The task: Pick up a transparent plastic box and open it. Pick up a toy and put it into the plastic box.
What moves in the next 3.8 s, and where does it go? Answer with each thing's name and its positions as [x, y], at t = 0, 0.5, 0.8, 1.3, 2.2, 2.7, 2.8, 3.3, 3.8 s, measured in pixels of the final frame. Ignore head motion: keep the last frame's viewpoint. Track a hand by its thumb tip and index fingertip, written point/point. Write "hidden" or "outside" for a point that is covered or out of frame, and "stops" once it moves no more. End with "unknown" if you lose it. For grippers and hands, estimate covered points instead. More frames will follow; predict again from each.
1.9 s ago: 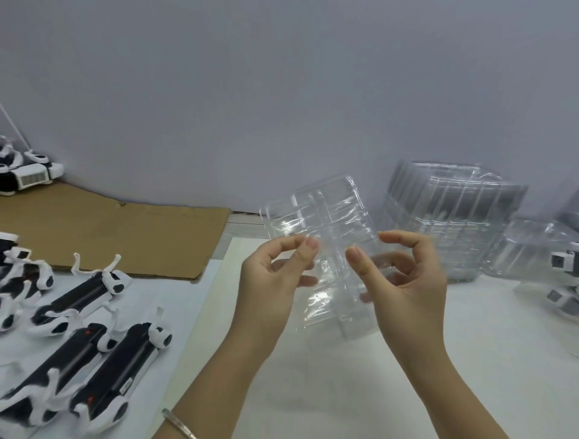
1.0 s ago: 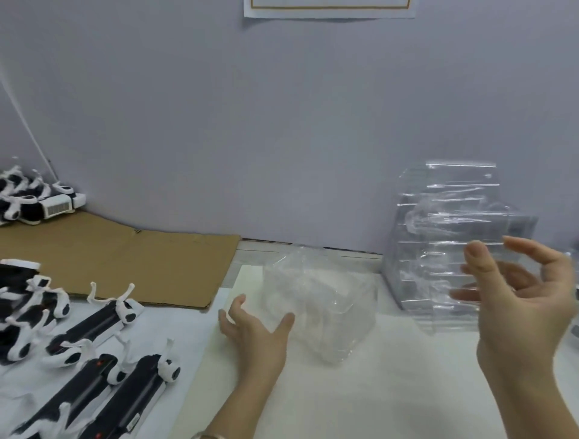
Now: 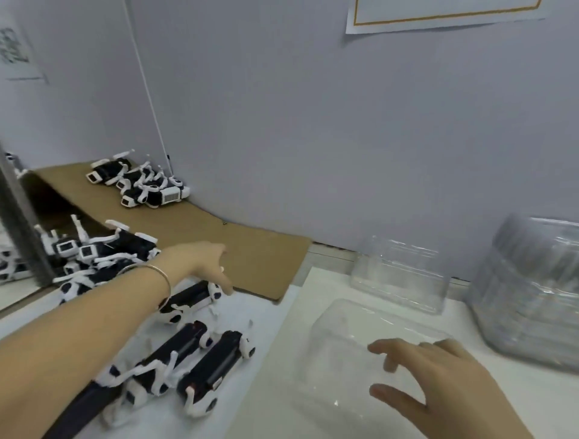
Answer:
clear plastic tray: [366, 367] [376, 375] [376, 375] [376, 375] [390, 385] [386, 372] [384, 376] stops
black and white robot dog toy: [190, 297] [200, 289] [206, 265] [403, 273] [430, 291] [397, 302] [387, 328] [387, 361] [386, 359]
left hand: [232, 288]/[227, 247] [216, 279]/[205, 264] [223, 237]/[206, 234] [426, 284]/[380, 274] [355, 402]/[345, 301] [354, 393]/[339, 298] [356, 393]/[340, 300] [352, 387]/[361, 324] [368, 340]/[345, 304]
right hand: [362, 435]/[363, 375] [381, 399]/[382, 352] [395, 384]/[387, 334] [381, 306]/[401, 271] [433, 311]/[440, 273] [416, 321]/[405, 286] [404, 338]/[379, 311] [395, 354]/[367, 330] [426, 356]/[441, 316]

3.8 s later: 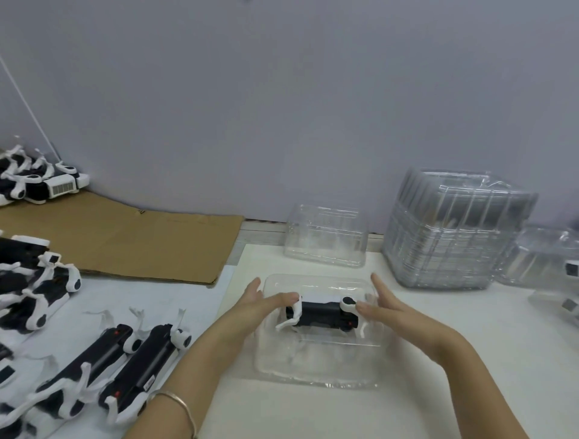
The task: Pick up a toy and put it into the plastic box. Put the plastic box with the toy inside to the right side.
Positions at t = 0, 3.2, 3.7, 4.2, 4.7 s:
clear plastic tray: [319, 331] outside hidden hidden hidden
clear plastic tray: [327, 235] [327, 235] [327, 235] [304, 238] [323, 258]
black and white robot dog toy: [321, 314] outside hidden hidden hidden

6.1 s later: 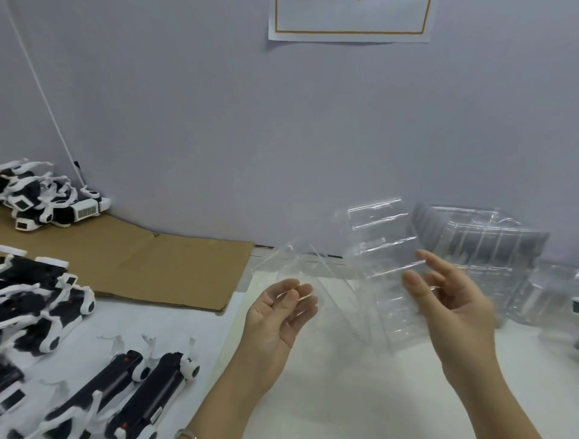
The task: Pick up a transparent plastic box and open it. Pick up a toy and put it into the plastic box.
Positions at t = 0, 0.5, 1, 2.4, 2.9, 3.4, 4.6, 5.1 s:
clear plastic tray: [389, 273] [349, 292] [446, 249] [319, 328] [319, 328] [319, 328] [347, 383] [344, 345]
clear plastic tray: [312, 285] [323, 296] [327, 292] [346, 270] stops
black and white robot dog toy: [34, 272] [34, 272] [34, 272] hidden hidden hidden [404, 292] [400, 292]
left hand: [294, 295]/[297, 284] [331, 279]/[332, 279] [293, 288]/[305, 286] unknown
right hand: [405, 281]/[413, 254] [378, 294]/[379, 265] [490, 255]/[496, 236] unknown

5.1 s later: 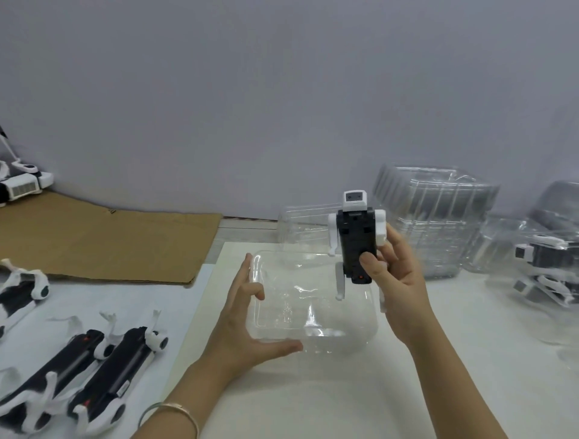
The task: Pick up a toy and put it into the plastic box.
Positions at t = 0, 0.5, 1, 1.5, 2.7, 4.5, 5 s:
clear plastic tray: [312, 303] [315, 322] [311, 322] [318, 321] [310, 285] hidden outside
black and white robot dog toy: [356, 241] [315, 296] [313, 307] [317, 306] [308, 275] hidden outside
left hand: [303, 347]/[269, 302] [305, 353]/[275, 303] [295, 325]/[276, 279] [292, 312]/[287, 299] [289, 274]/[260, 225] unknown
right hand: [362, 257]/[372, 219] [319, 295]/[297, 275] [308, 302]/[301, 271] [349, 306]/[352, 278] [343, 284]/[350, 238] unknown

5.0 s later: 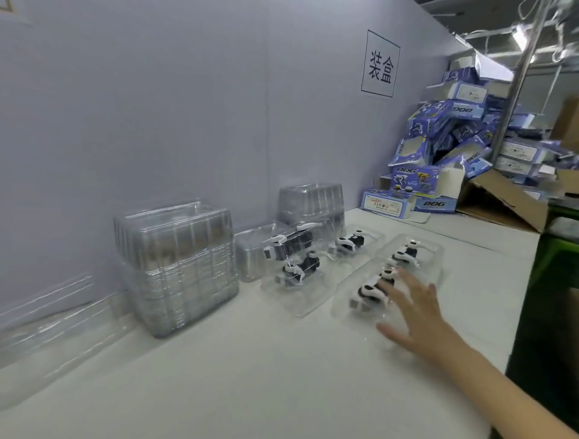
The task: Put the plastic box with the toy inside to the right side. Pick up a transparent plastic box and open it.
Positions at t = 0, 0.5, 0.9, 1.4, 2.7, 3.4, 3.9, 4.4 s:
stack of clear plastic trays: [174, 233] [174, 233] [174, 233] [164, 242] [88, 141] [19, 381] [59, 386] [60, 385]

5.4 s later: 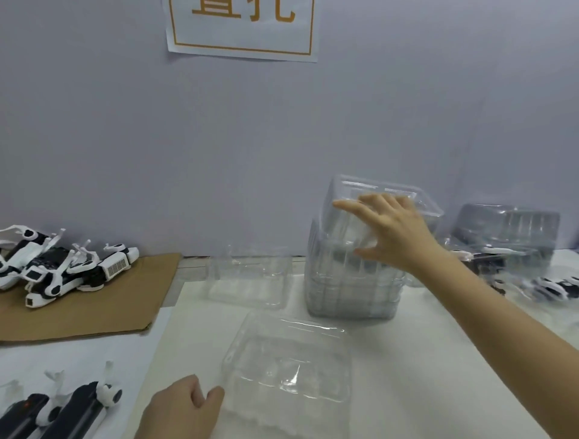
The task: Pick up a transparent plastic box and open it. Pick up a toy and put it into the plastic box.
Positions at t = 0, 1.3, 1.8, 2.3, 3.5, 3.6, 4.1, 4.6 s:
stack of clear plastic trays: [380, 213] [358, 223] stops
clear plastic tray: [288, 380] [288, 380] [288, 380] [288, 380] [262, 371] [262, 373] [270, 363] [268, 370]
black and white robot dog toy: [109, 268] [109, 268] hidden hidden [296, 273] [289, 273] [261, 309] [258, 336]

